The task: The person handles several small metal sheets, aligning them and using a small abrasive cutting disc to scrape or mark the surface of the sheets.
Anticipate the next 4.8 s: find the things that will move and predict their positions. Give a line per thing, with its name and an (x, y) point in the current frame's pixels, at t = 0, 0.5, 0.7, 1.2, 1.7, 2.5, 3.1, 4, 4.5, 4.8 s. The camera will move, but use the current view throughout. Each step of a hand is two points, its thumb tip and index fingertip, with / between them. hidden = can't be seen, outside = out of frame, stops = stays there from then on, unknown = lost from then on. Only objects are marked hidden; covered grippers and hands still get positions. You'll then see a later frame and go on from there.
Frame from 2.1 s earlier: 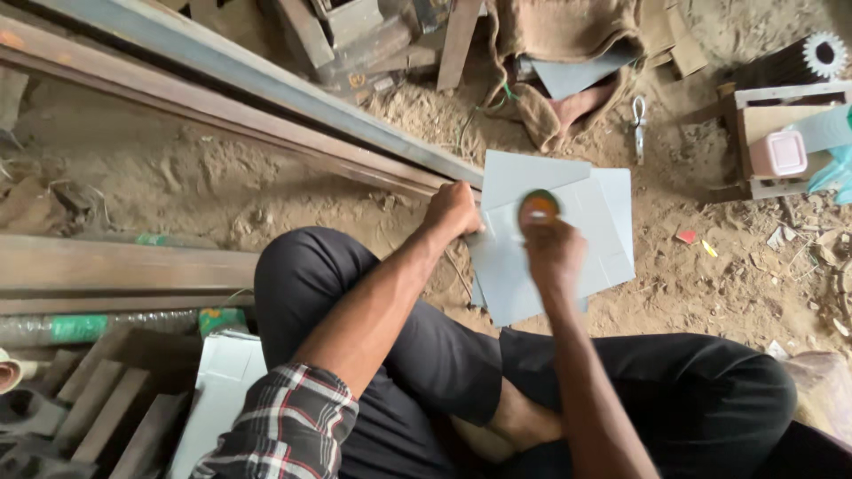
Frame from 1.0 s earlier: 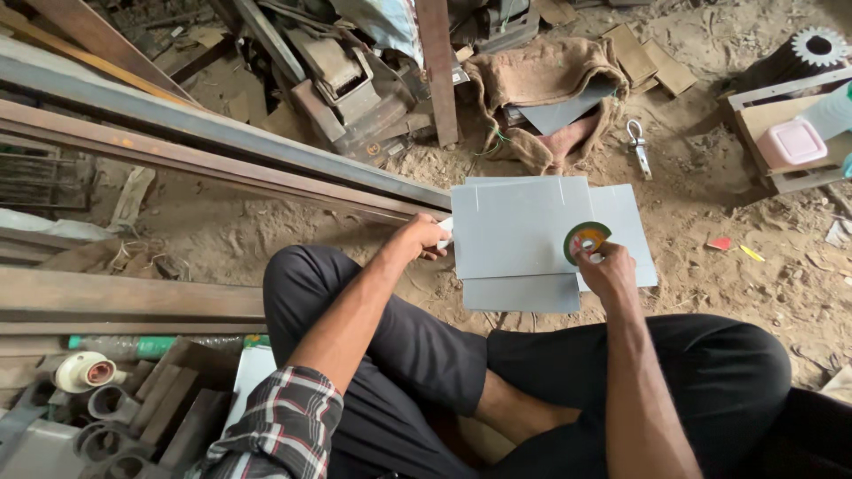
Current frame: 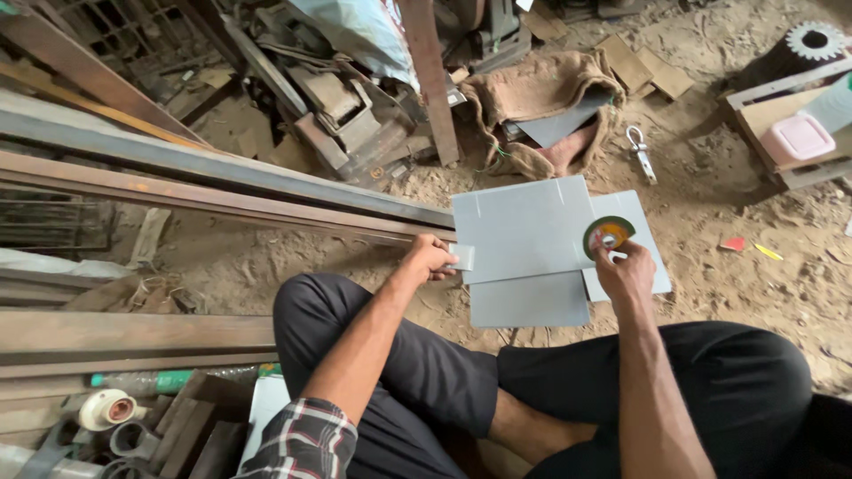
right hand: (598, 246)/(608, 246) (588, 239)/(600, 238) (597, 237)/(603, 233) (598, 233)/(606, 230) (595, 233)/(605, 233) (591, 236)/(601, 240) stops

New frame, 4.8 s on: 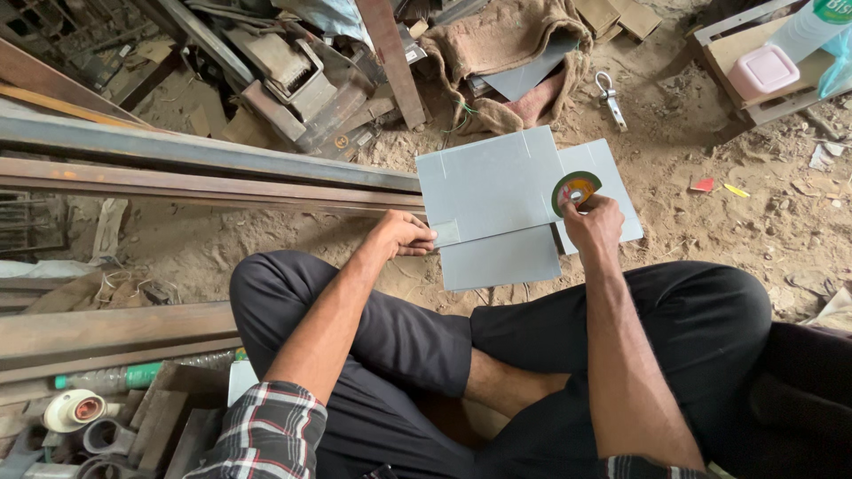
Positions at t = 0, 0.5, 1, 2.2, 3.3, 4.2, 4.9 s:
green and orange abrasive cutting disc: (575, 192) (578, 187) (543, 208) (534, 224) stops
left hand: (434, 233)/(430, 233) (434, 216)/(435, 223) (421, 194)/(418, 176) (501, 168)/(526, 150) (478, 219)/(496, 230) (439, 192)/(506, 179) (443, 199)/(502, 199)
right hand: (564, 201)/(575, 205) (568, 199)/(577, 199) (540, 218)/(546, 215) (299, 135)/(312, 118) (340, 120)/(346, 147) (283, 266)/(315, 242) (285, 260)/(310, 251)

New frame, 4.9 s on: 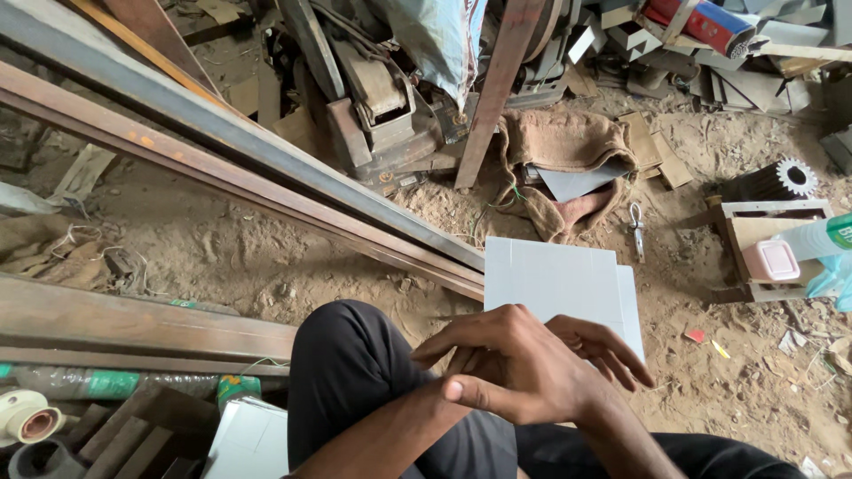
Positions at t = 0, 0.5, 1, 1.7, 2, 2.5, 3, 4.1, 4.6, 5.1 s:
green and orange abrasive cutting disc: (561, 331) (561, 331) (561, 331) (548, 333) (536, 326) (522, 317) (526, 306) (518, 316) stops
left hand: (565, 333)/(619, 350) (569, 336)/(620, 356) (495, 262)/(486, 267) (496, 317)/(481, 302) (499, 318)/(485, 308) (500, 318)/(482, 302) stops
right hand: (448, 393)/(426, 354) (478, 414)/(451, 374) (615, 342)/(622, 329) (557, 360)/(587, 346) (554, 346)/(558, 345) (522, 331)/(527, 337) (522, 315)/(533, 320) (514, 328)/(522, 336) (517, 321)/(519, 326) (520, 327)/(519, 334)

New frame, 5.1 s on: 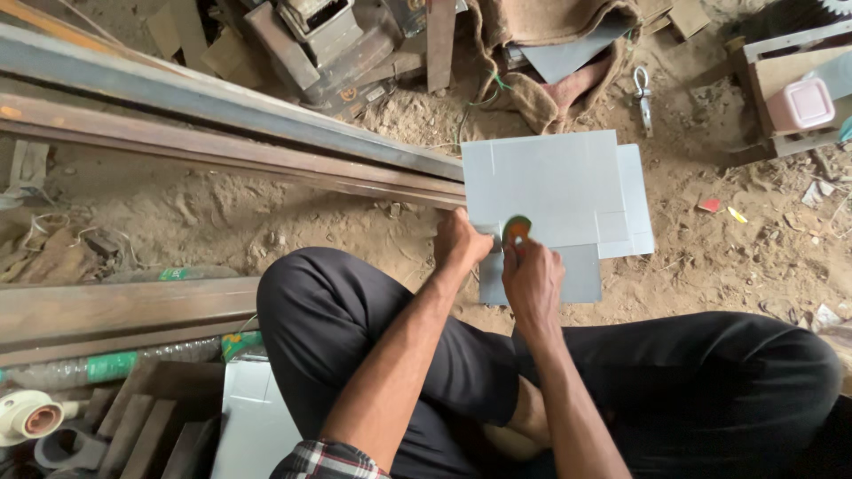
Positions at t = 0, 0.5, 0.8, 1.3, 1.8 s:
green and orange abrasive cutting disc: (516, 233) (518, 234) (516, 209) (518, 216) (519, 204)
right hand: (511, 246)/(513, 252) (511, 248)/(521, 252) (509, 220)/(521, 228) (510, 228)/(525, 225) (512, 216)/(523, 223)

